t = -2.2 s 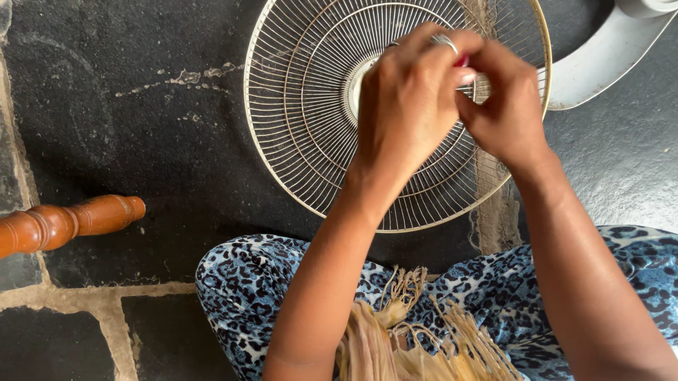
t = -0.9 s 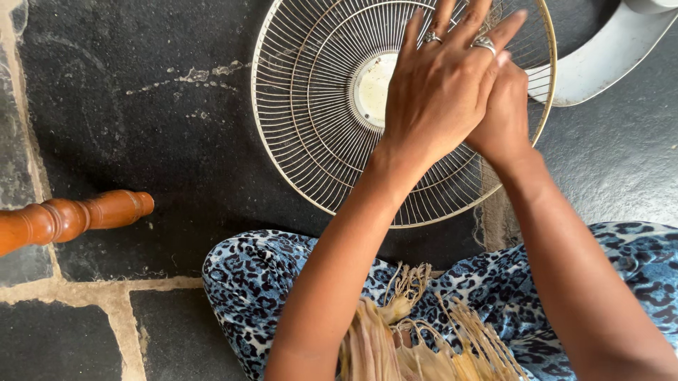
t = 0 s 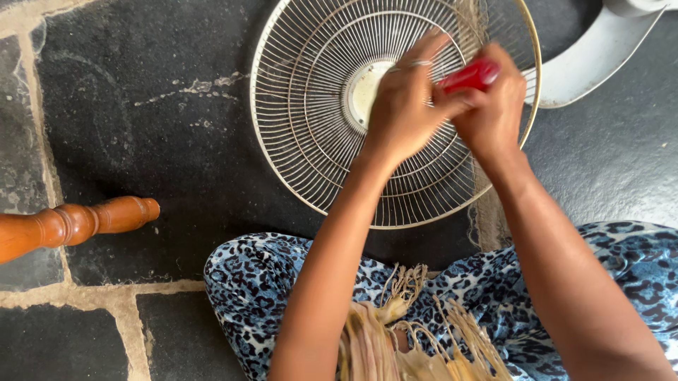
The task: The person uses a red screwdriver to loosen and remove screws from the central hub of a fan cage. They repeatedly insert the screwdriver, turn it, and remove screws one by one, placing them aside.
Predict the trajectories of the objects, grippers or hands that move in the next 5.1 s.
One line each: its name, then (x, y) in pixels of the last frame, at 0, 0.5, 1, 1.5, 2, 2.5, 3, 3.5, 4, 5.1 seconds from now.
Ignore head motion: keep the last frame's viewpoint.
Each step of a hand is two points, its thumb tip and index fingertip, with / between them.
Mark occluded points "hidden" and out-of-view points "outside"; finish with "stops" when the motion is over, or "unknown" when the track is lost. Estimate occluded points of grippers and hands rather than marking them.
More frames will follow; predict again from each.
red screwdriver handle: (469, 77) (599, 20) (577, 24) (571, 27) (572, 27) (571, 31) (503, 48) (405, 122) (311, 126) (343, 136)
red-sleeved screwdriver shaft: hidden (493, 62) (475, 67) (475, 68) (474, 69) (456, 75) (423, 99) (381, 109) (347, 118) hidden
round wire fan cage: (383, 97) (383, 97) (383, 97) (383, 97) (383, 97) (381, 97) (380, 92) (367, 85) stops
left hand: (474, 104)/(441, 42) (419, 105)/(409, 101) (412, 100)/(410, 103) (407, 101)/(409, 109) (411, 104)/(409, 113) (380, 132)/(379, 123) (339, 146)/(338, 136) (379, 140)/(376, 117) (332, 124)/(339, 115) (350, 128)/(352, 121)
right hand: (453, 68)/(467, 73) (525, 46)/(550, 32) (510, 56)/(529, 39) (504, 54)/(529, 38) (505, 55)/(530, 39) (529, 50)/(568, 14) (457, 80)/(483, 50) (377, 146)/(381, 118) (414, 91)/(421, 73) (410, 93)/(417, 70)

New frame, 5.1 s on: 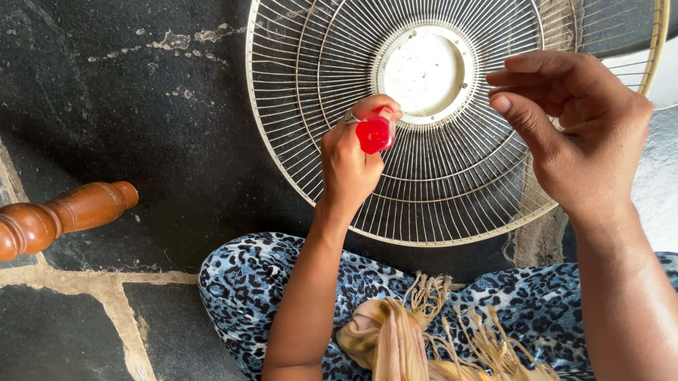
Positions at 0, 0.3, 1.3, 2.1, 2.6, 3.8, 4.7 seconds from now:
red screwdriver handle: (376, 132) (373, 131) (381, 138) (370, 135) (438, 142) (446, 147) (449, 147)
left hand: (386, 122)/(391, 114) (390, 119)/(392, 107) (393, 126)/(391, 115) (393, 123)/(395, 113) (404, 123)/(412, 119) (445, 147)/(447, 116) (426, 144)/(439, 119)
right hand: (495, 98)/(512, 64) (493, 100)/(509, 68) (494, 100)/(508, 69) (482, 111)/(495, 82) (433, 169)/(441, 134) (431, 174)/(461, 135) (438, 171)/(456, 133)

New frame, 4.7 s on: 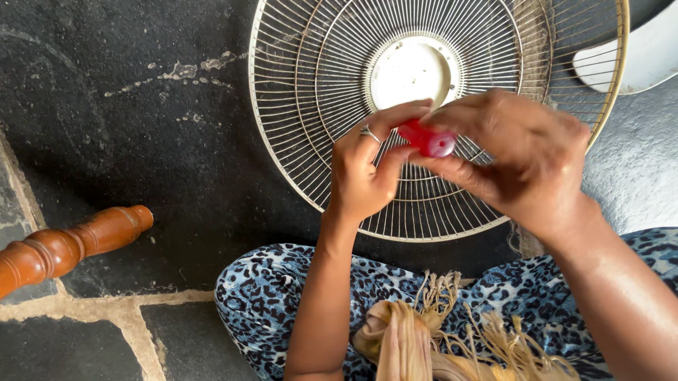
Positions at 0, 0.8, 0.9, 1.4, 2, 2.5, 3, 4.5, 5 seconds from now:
red screwdriver handle: (428, 139) (420, 128) (424, 132) (432, 138) (442, 140) (433, 135) (422, 143) (461, 115) (463, 118)
left hand: (409, 139)/(417, 114) (410, 128)/(414, 105) (407, 130)/(417, 107) (416, 133)/(425, 106) (420, 147)/(422, 114) (414, 134)/(421, 108) (407, 137)/(418, 106) (381, 126)/(377, 113) (383, 118)/(378, 115)
right hand: (418, 161)/(430, 124) (419, 181)/(429, 138) (424, 171)/(434, 133) (425, 169)/(453, 127) (432, 168)/(450, 129) (432, 153)/(453, 127) (425, 158)/(425, 131) (441, 129)/(459, 89) (441, 125)/(475, 93)

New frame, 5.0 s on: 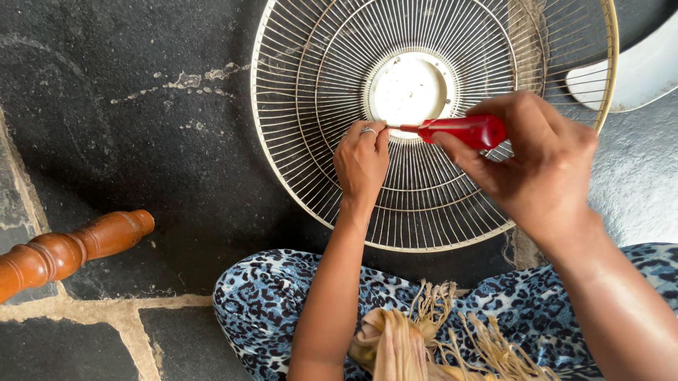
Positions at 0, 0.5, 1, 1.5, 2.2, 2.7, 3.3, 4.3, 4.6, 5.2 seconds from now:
red screwdriver handle: (464, 131) (428, 162) (415, 143) (298, 109) (329, 115) (324, 36) (373, 136) hidden hidden (450, 199)
red-sleeved screwdriver shaft: (403, 128) (395, 137) (377, 129) (362, 122) (372, 122) (381, 129) (445, 129) (464, 113) (476, 107) (666, 57)
left hand: (385, 130)/(380, 127) (386, 133)/(382, 126) (384, 131)/(389, 127) (353, 130)/(364, 123) (374, 125)/(368, 124) (383, 129)/(390, 124) (405, 148)/(382, 140) (441, 158)/(441, 173) (450, 161)/(451, 175) (478, 186)/(473, 196)
right hand: (443, 137)/(476, 108) (408, 190)/(423, 152) (408, 189)/(441, 130) (432, 137)/(453, 97) (434, 132)/(452, 99) (454, 113)/(450, 98) (469, 119)/(460, 119) (450, 138)/(442, 138) (464, 125)/(457, 127) outside

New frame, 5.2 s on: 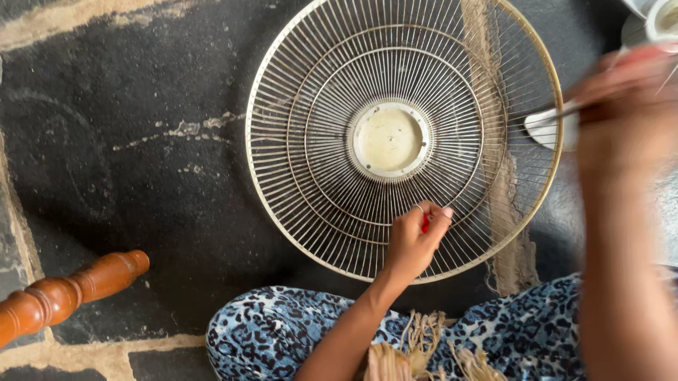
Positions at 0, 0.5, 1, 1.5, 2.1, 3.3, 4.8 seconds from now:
red screwdriver handle: (426, 223) (387, 188) (396, 192) (406, 193) (411, 211) (411, 197) (403, 218)
red-sleeved screwdriver shaft: (588, 103) (456, 164) (487, 182) (477, 176) (471, 166) (472, 141) (441, 193)
left hand: (451, 211)/(447, 220) (409, 190)/(401, 168) (421, 200)/(409, 175) (426, 196)/(418, 174) (430, 198)/(432, 201) (429, 196)/(415, 171) (420, 209)/(412, 220)
right hand: (639, 42)/(604, 43) (478, 160)/(482, 142) (513, 184)/(514, 166) (502, 170)/(510, 149) (489, 149)/(554, 80) (456, 153)/(456, 140) (436, 196)/(433, 208)

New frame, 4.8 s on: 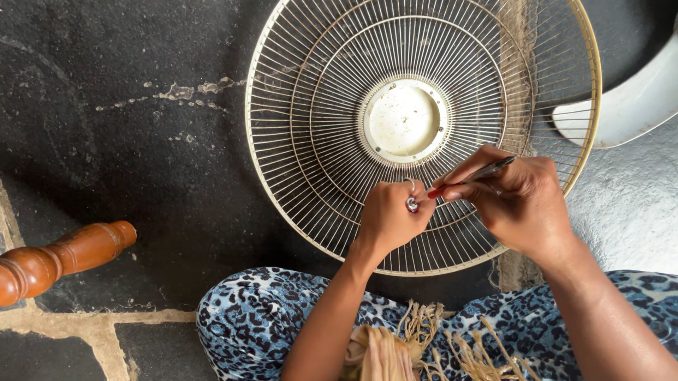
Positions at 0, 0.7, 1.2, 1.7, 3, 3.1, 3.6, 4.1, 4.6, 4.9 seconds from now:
red screwdriver handle: (412, 204) (446, 202) (467, 225) (471, 233) hidden hidden (489, 223) (481, 223) (472, 206) (463, 195)
red-sleeved screwdriver shaft: (461, 182) (495, 169) (511, 203) (507, 215) (514, 145) (516, 154) (556, 199) (547, 199) (533, 174) (536, 131)
left hand: (432, 196)/(422, 207) (472, 214)/(467, 200) (486, 236)/(465, 250) (499, 247)/(483, 255) (470, 191)/(465, 202) (475, 192)/(462, 189) (494, 238)/(500, 243) (495, 238)/(489, 229) (489, 219)/(483, 211) (473, 201)/(485, 203)
right hand: (456, 185)/(451, 197) (616, 103)/(551, 149) outside/(604, 189) (672, 151)/(583, 202) (530, 135)/(517, 133) (582, 123)/(555, 124) outside outside/(664, 186) outside/(610, 170) (555, 108)/(533, 107)

